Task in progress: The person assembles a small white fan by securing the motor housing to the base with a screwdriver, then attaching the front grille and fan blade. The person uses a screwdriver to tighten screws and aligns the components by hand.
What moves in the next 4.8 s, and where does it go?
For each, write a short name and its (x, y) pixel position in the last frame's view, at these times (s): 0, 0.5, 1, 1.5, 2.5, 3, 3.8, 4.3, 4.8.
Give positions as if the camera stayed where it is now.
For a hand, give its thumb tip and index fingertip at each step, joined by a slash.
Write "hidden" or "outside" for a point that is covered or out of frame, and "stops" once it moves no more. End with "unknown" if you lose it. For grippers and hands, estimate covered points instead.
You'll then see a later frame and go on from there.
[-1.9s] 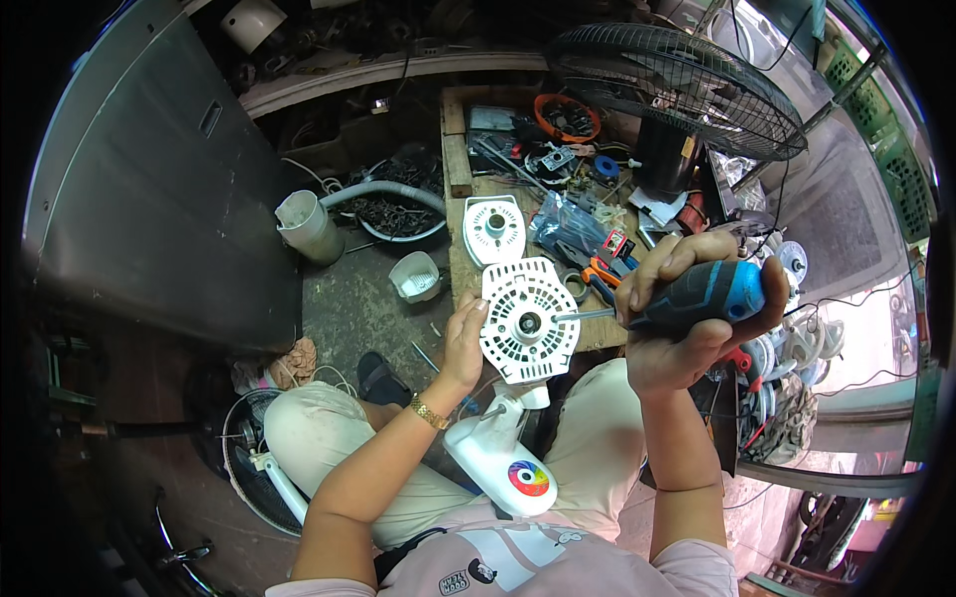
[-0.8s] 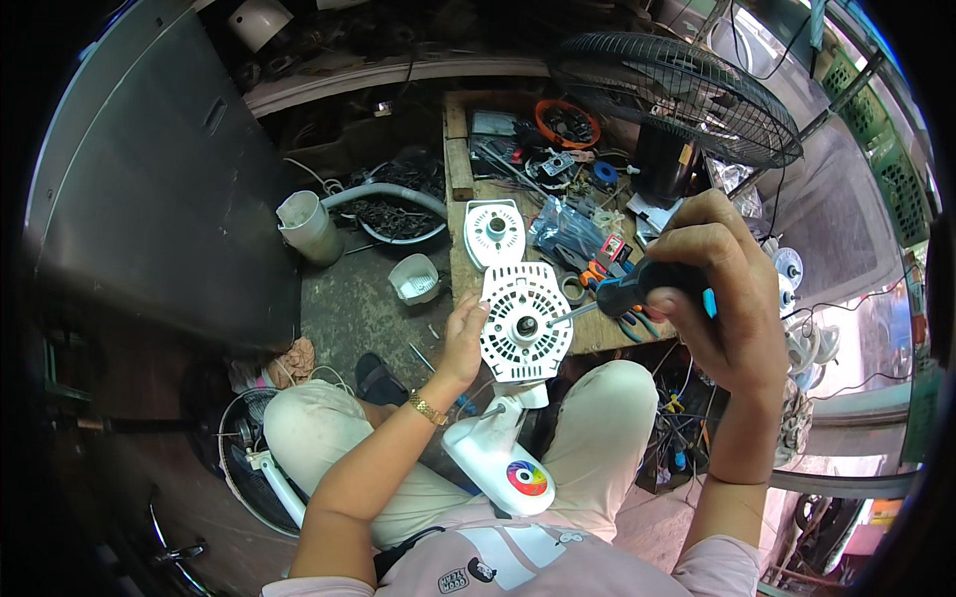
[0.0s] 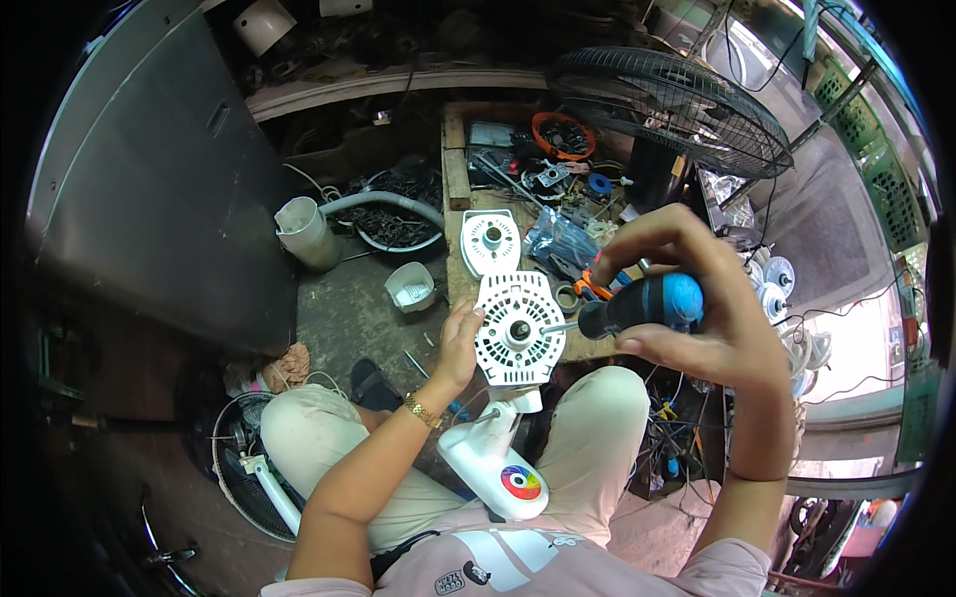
blue and black screwdriver: (620, 312) (628, 322) (634, 424) (641, 418) (610, 316) (613, 295) (610, 272) (534, 274) (599, 272)
left hand: (479, 312)/(494, 311) (480, 311)/(496, 310) (478, 315)/(496, 311) (477, 319)/(496, 314) (479, 319)/(491, 309) (475, 315)/(493, 310) (474, 308)/(494, 301) (465, 308)/(484, 294) (466, 305)/(483, 294)
right hand: (614, 346)/(616, 256) (591, 350)/(588, 316) (590, 400)/(586, 382) (594, 398)/(598, 384) (571, 332)/(575, 315) (586, 318)/(577, 309) (573, 304)/(575, 297) (552, 316)/(558, 299) (570, 308)/(573, 297)

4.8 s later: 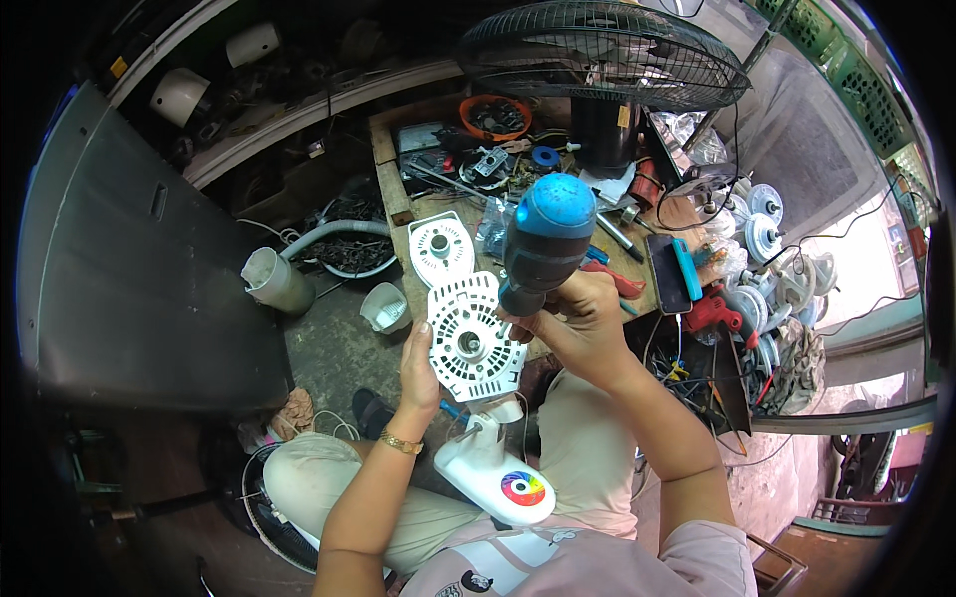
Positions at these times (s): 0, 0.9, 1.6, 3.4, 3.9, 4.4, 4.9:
blue and black screwdriver: (535, 266) (483, 275) (497, 303) (570, 288) (517, 270) (488, 288) (454, 290)
white fan motor housing with base: (475, 361) (470, 361) (473, 361) (497, 349) stops
left hand: (424, 324)/(442, 305) (421, 328)/(438, 307) (421, 324)/(441, 308) (447, 324)/(456, 313) (451, 322)/(463, 313) (451, 322)/(461, 316) (456, 323)/(463, 324)
right hand: (512, 312)/(510, 301) (498, 316)/(503, 303) (506, 333)/(506, 311) (528, 311)/(529, 297) (481, 316)/(477, 312) (467, 335)/(461, 322) (440, 333)/(434, 316)

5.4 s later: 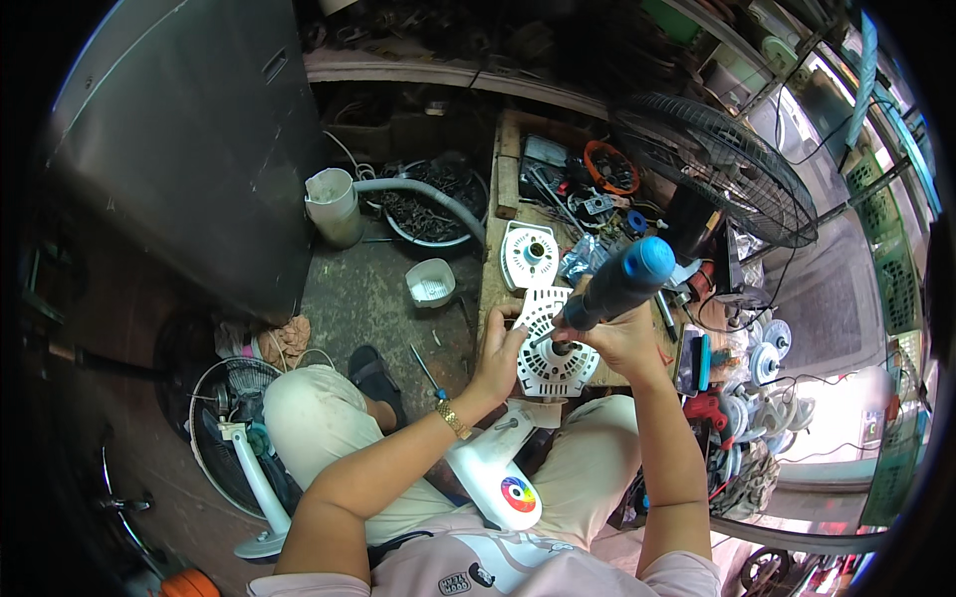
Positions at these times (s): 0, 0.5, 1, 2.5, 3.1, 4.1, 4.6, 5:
blue and black screwdriver: (600, 297) (613, 299) (608, 308) (609, 311) (623, 318) (630, 291) (647, 288) (644, 288)
right hand: (556, 333)/(562, 312) (554, 332)/(566, 314) (557, 336)/(568, 312) (577, 335)/(579, 322) (571, 339)/(584, 317) (585, 326)/(582, 316) (598, 318)/(596, 308) (596, 318)/(593, 309)

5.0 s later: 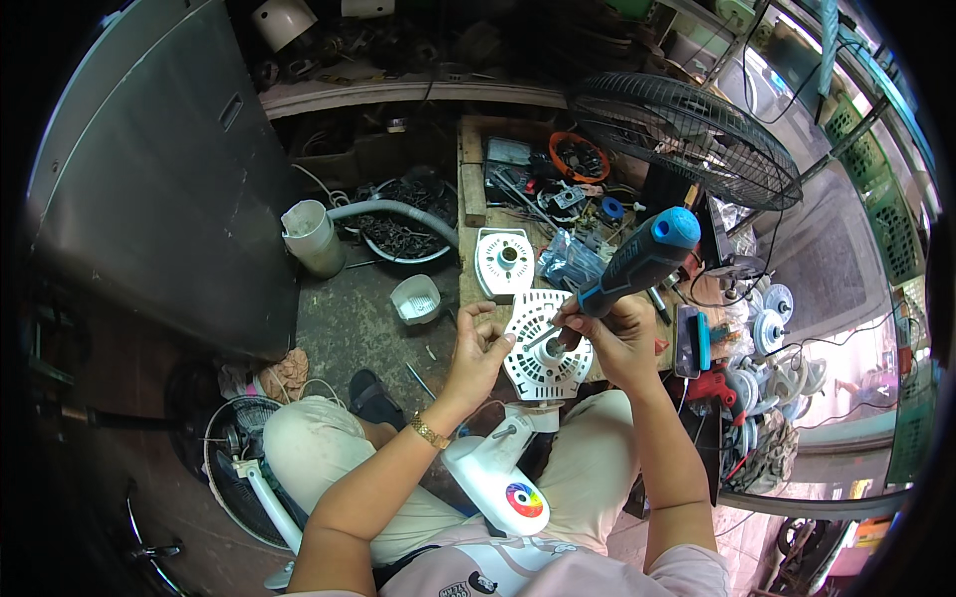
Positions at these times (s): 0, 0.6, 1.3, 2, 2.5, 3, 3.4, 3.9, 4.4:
blue and black screwdriver: (617, 281) (608, 310) (621, 303) (595, 308) (621, 288) (640, 270) (641, 267) (636, 265) (648, 265)
left hand: (513, 337)/(493, 307) (512, 338)/(494, 309) (515, 335)/(498, 307) (519, 336)/(508, 311) (518, 334)/(504, 310) (524, 331)/(507, 307) (526, 326)/(507, 303) stops
right hand: (570, 319)/(566, 310) (559, 339)/(562, 323) (558, 331)/(563, 313) (566, 333)/(564, 315) (576, 323)/(571, 314) (592, 303)/(591, 291) (589, 303)/(591, 292) (578, 305)/(584, 294) (584, 303)/(593, 285)

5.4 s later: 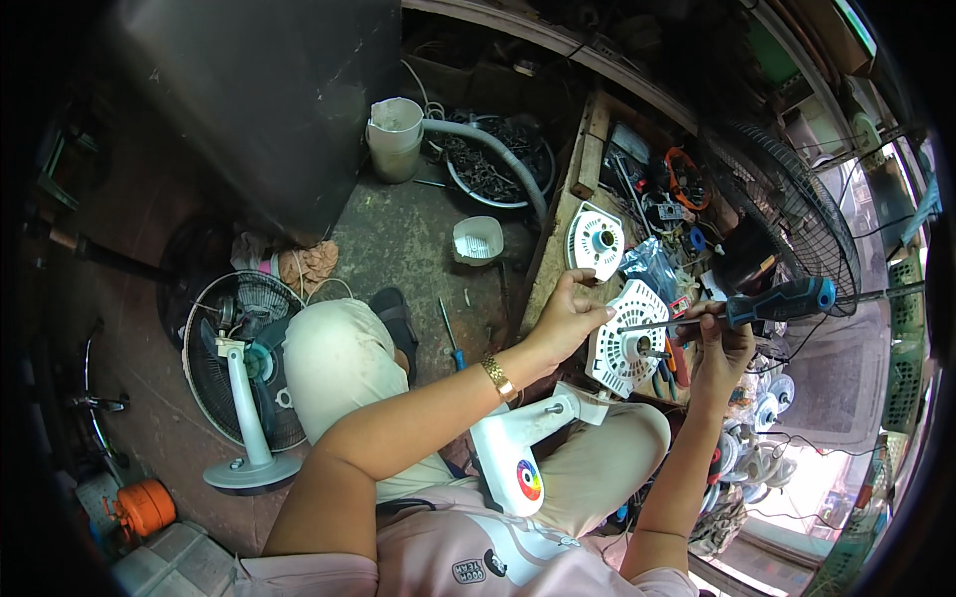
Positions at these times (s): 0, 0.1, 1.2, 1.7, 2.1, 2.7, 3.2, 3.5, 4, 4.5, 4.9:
blue and black screwdriver: (757, 307) (758, 309) (768, 315) (746, 347) (751, 351) (762, 340) (747, 367) (735, 389) (735, 382) (723, 345) (693, 342)
left hand: (612, 312)/(597, 278) (612, 313)/(597, 278) (616, 320)/(609, 277) (595, 327)/(585, 290) (600, 322)/(587, 289) (603, 336)/(596, 305) (597, 337)/(593, 309) (598, 336)/(596, 311) (597, 334)/(596, 311) (605, 345)/(618, 324) (613, 347)/(621, 337)
right hand: (708, 316)/(709, 308) (709, 317)/(711, 307) (719, 321)/(722, 312) (694, 341)/(697, 339) (696, 342)/(704, 339) (707, 343)/(715, 336) (684, 356)/(699, 352) (663, 373)/(690, 359) (675, 365)/(686, 350) (665, 352)/(677, 337) (710, 377)/(761, 316)

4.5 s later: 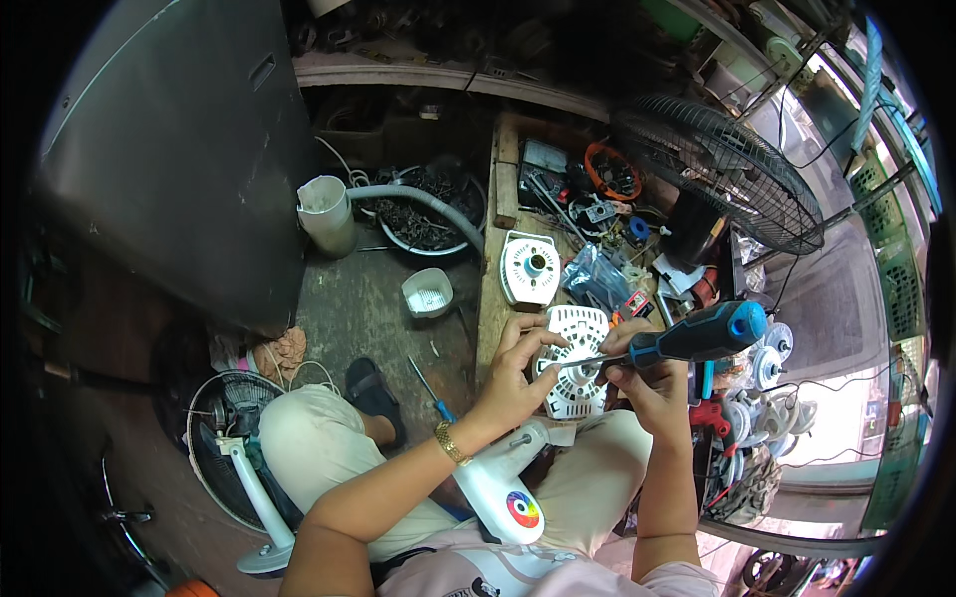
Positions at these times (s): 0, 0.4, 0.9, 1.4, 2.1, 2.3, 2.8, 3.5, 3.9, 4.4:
blue and black screwdriver: (669, 343) (648, 343) (663, 379) (738, 330) (699, 320) (695, 302) (680, 294) (674, 291) (667, 295) (698, 270)
left hand: (557, 370)/(563, 347) (565, 370)/(569, 359) (570, 377)/(549, 323) (569, 378)/(554, 326) (569, 381)/(561, 336) (566, 381)/(559, 336) (568, 382)/(566, 335) (540, 350)/(537, 303) (556, 369)/(546, 310) (564, 367)/(551, 305)
right hand: (608, 368)/(618, 350) (649, 388)/(692, 311) (665, 407)/(694, 359) (754, 333)/(810, 307) (710, 327)/(741, 296) (712, 309)/(724, 274) (712, 272)/(694, 242) (718, 281)/(694, 218) (719, 264)/(714, 194) (695, 276)/(705, 233)

